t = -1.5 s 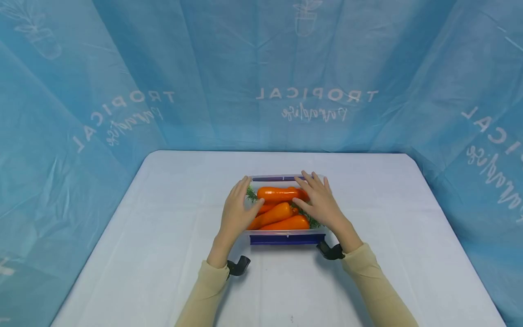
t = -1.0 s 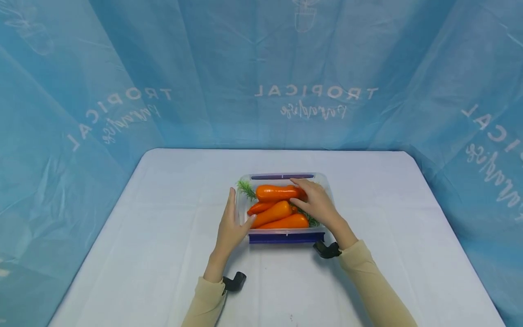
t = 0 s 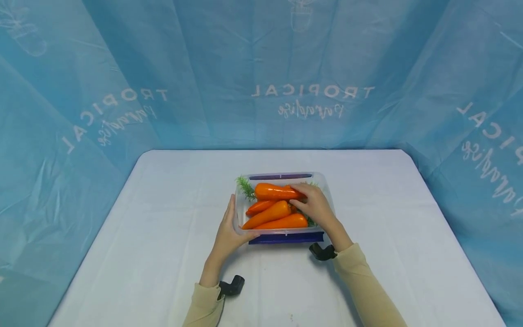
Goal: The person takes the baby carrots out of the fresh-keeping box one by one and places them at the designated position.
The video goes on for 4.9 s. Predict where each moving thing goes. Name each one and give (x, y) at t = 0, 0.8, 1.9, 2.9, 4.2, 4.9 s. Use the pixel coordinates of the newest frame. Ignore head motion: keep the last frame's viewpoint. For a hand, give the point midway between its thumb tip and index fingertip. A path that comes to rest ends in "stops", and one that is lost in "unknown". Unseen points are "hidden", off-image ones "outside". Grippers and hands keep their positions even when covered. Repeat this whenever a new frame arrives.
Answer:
orange carrot with green top: (278, 192) (280, 191) (291, 185) (321, 175) (347, 177) (351, 180)
right hand: (283, 193) (284, 193) (297, 190) (326, 182) (351, 184) (356, 187)

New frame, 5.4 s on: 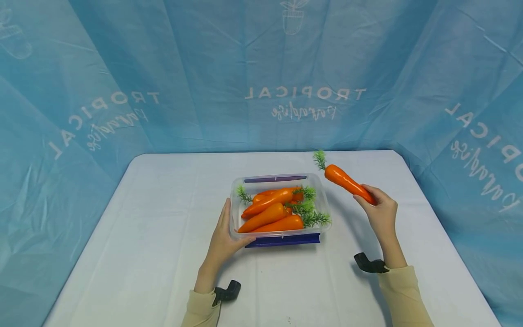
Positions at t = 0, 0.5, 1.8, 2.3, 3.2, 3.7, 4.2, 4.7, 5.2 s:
orange carrot with green top: (347, 183) (349, 185) (344, 192) (343, 195) (341, 200) stops
right hand: (351, 190) (352, 192) (348, 197) (347, 200) (345, 207) (344, 209) (344, 207) (346, 200) (332, 189)

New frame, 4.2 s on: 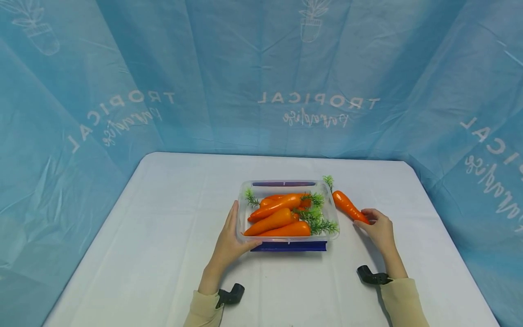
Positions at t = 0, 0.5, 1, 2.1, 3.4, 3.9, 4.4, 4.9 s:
orange carrot with green top: (289, 230) (289, 230) (289, 230) (289, 230) (289, 230) (288, 230) (288, 227) (294, 209)
right hand: (352, 215) (354, 208) (340, 197) (298, 209) (294, 227) (292, 228) (295, 222) (305, 210)

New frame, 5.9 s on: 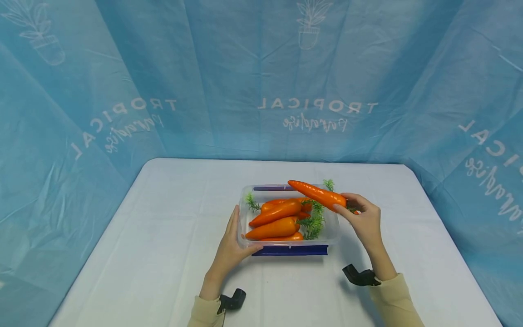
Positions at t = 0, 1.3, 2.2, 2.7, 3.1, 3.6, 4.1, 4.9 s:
orange carrot with green top: (320, 195) (355, 198) (361, 204) stops
right hand: (331, 200) (364, 202) (368, 210) (365, 212) (365, 212) (368, 209) (359, 201) (309, 200)

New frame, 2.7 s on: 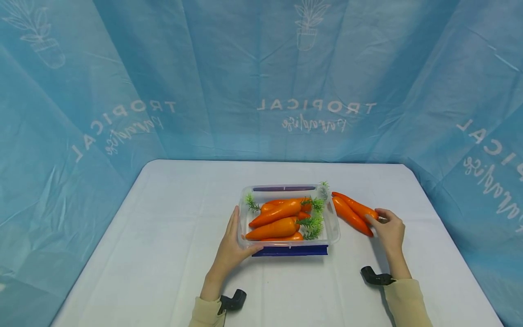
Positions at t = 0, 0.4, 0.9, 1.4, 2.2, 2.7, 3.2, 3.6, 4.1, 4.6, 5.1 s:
right hand: (365, 212) (365, 212) (368, 208) (358, 201) (308, 200) (287, 208) (280, 221) stops

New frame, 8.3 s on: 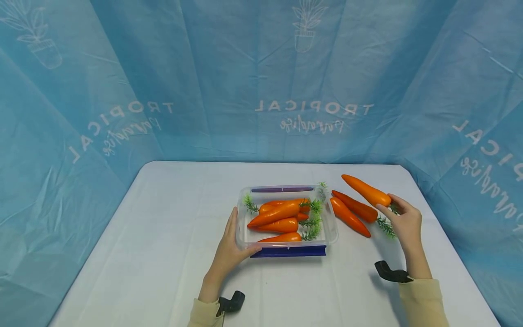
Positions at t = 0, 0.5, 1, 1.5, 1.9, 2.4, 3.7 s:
orange carrot with green top: (348, 216) (348, 216) (348, 216) (342, 223) (339, 226) stops
orange carrot with green top: (357, 207) (357, 207) (357, 207) (351, 215) (348, 219) stops
plump light-orange carrot with green top: (369, 192) (377, 198) (374, 204) (363, 210) (360, 213) stops
right hand: (376, 199) (383, 204) (381, 208) (369, 217) (362, 221) (362, 219) (323, 197)

